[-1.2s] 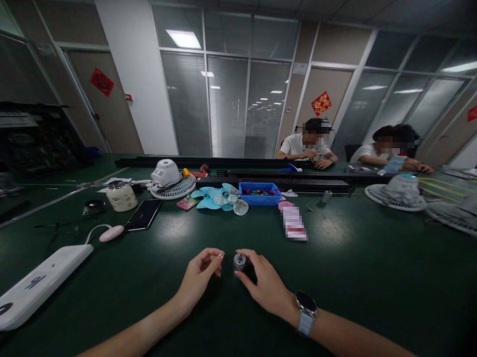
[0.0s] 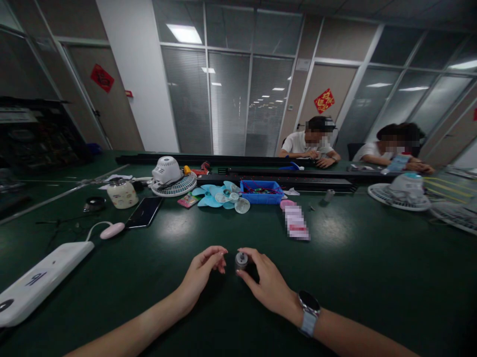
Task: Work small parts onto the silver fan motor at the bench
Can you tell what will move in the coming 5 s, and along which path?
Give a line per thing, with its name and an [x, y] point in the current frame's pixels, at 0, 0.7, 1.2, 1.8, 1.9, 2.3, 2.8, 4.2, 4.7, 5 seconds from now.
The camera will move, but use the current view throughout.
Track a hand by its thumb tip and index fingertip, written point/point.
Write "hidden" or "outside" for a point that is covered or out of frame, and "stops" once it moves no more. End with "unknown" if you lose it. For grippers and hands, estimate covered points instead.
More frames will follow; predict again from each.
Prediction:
silver cylindrical fan motor: [241, 262] [241, 261] [243, 261] [242, 262] [242, 263] [291, 235] [333, 238] stops
tiny dark motor part: [241, 257] [242, 256] [242, 256] [242, 254] [242, 254] [238, 259] [233, 264] [335, 229] [307, 238] [287, 244]
left hand: [223, 252]/[228, 253] [234, 255]/[235, 254] [240, 255]/[245, 253] [243, 255]/[245, 255] [240, 252]/[242, 251] [235, 263]/[236, 261] [216, 246]/[219, 243] [215, 249]/[218, 247] stops
right hand: [241, 274]/[239, 254] [242, 274]/[239, 252] [242, 274]/[240, 253] [241, 275]/[240, 252] [240, 276]/[240, 252] [292, 242]/[292, 227] [318, 238]/[323, 221] [337, 228]/[335, 228] [334, 229]/[332, 228] [326, 236]/[331, 225]

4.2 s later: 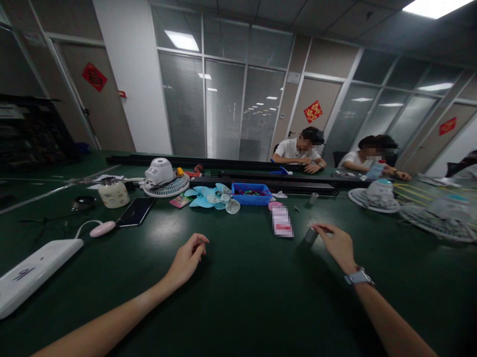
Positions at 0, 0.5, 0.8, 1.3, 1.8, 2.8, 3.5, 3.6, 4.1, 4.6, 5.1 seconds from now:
silver cylindrical fan motor: [311, 235] [311, 235] [310, 234] [231, 255] [230, 255] [306, 235] stops
tiny dark motor part: [314, 227] [289, 234] [270, 240] [231, 251] [227, 253] [219, 256] [215, 255] [215, 255] [287, 212] hidden hidden
left hand: [205, 245]/[207, 243] [206, 246]/[208, 244] [207, 246]/[209, 244] [218, 253]/[221, 240] [233, 250]/[234, 248] [219, 256]/[220, 253] [197, 235]/[199, 234] [197, 236]/[198, 235] [199, 236]/[200, 237] stops
right hand: [316, 226]/[314, 227] [313, 227]/[313, 227] [306, 233]/[311, 224] [226, 265]/[227, 237] [225, 266]/[228, 240] [299, 234]/[303, 225] [237, 258]/[234, 244] [216, 268]/[216, 253] [286, 217]/[286, 217] [314, 226]/[313, 228] [309, 231]/[314, 231]

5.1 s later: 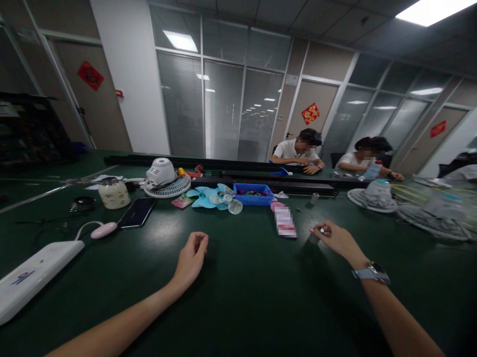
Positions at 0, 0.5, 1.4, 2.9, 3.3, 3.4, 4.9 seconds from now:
silver cylindrical fan motor: [316, 235] [245, 244] [232, 254] [324, 231] stops
left hand: [208, 238]/[207, 239] [219, 247]/[219, 240] [221, 238]/[223, 237] [212, 238]/[211, 235] [213, 240]/[211, 236] [213, 240]/[211, 236] [216, 242]/[214, 237]
right hand: [313, 231]/[318, 230] [248, 247]/[249, 234] [228, 265]/[230, 237] [221, 264]/[218, 253] [249, 244]/[246, 241] [292, 227]/[288, 224] [327, 220]/[325, 220]

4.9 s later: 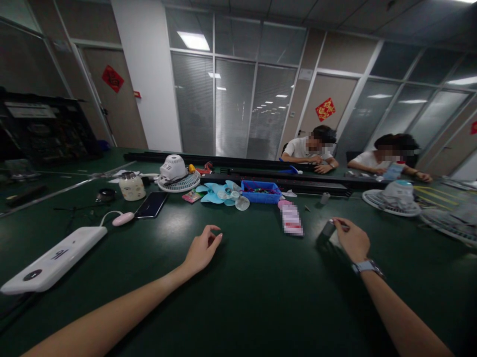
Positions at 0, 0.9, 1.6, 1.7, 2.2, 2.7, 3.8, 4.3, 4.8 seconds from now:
silver cylindrical fan motor: [327, 230] [305, 222] [241, 246] [242, 247] [241, 248] [332, 225] [339, 234] stops
left hand: [222, 235]/[220, 230] [225, 237]/[223, 230] [241, 242]/[246, 240] [242, 240]/[245, 239] [231, 246]/[232, 244] [232, 247]/[233, 243] [225, 234]/[225, 236] stops
right hand: [336, 220]/[335, 220] [300, 224]/[309, 212] [240, 257]/[240, 230] [239, 257]/[239, 230] [240, 258]/[242, 228] [327, 224]/[339, 213] [236, 257]/[228, 249] [249, 249]/[242, 245] [341, 224]/[338, 219]

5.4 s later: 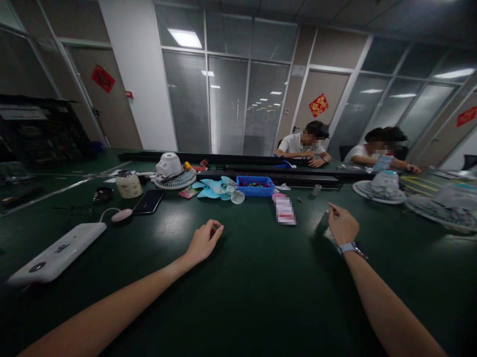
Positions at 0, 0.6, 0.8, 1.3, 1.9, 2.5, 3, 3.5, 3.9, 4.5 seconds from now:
silver cylindrical fan motor: [325, 219] [328, 218] [326, 215] [242, 240] [239, 242] [319, 208] [323, 219] stops
tiny dark motor part: hidden hidden hidden [243, 235] [232, 221] [230, 237] [228, 241] hidden hidden hidden
left hand: [223, 227]/[222, 228] [223, 228]/[222, 229] [223, 229]/[222, 228] [236, 242]/[239, 231] [230, 225]/[232, 224] [227, 234]/[230, 232] [221, 227]/[221, 223] [222, 228]/[220, 225] stops
right hand: [332, 210]/[331, 203] [323, 215]/[330, 209] [318, 211]/[326, 204] [239, 248]/[240, 220] [237, 252]/[239, 223] [314, 211]/[322, 200] [285, 219]/[292, 201] [233, 250]/[225, 245] [309, 208]/[305, 203] [327, 208]/[326, 205]

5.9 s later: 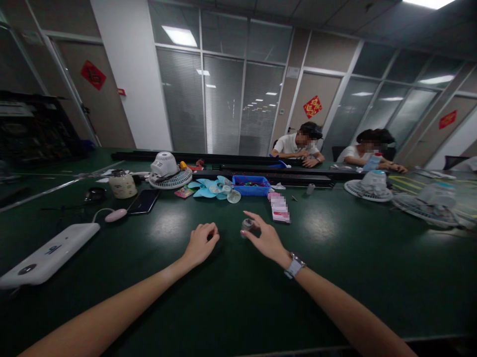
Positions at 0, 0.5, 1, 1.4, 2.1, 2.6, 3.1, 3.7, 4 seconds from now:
silver cylindrical fan motor: [247, 227] [236, 236] [236, 235] [236, 237] [318, 216] stops
tiny dark motor part: hidden [237, 232] [232, 236] [229, 239] [226, 238] hidden hidden hidden hidden
left hand: [217, 234]/[216, 239] [228, 231]/[229, 227] [235, 227]/[237, 225] [227, 237]/[227, 237] [219, 226]/[214, 235] stops
right hand: [246, 232]/[247, 210] [234, 245]/[235, 219] [233, 245]/[235, 217] [234, 244]/[236, 218] [316, 213]/[327, 206] [232, 248]/[223, 233] [230, 245]/[225, 235] [245, 236]/[238, 234] [315, 199]/[313, 196]

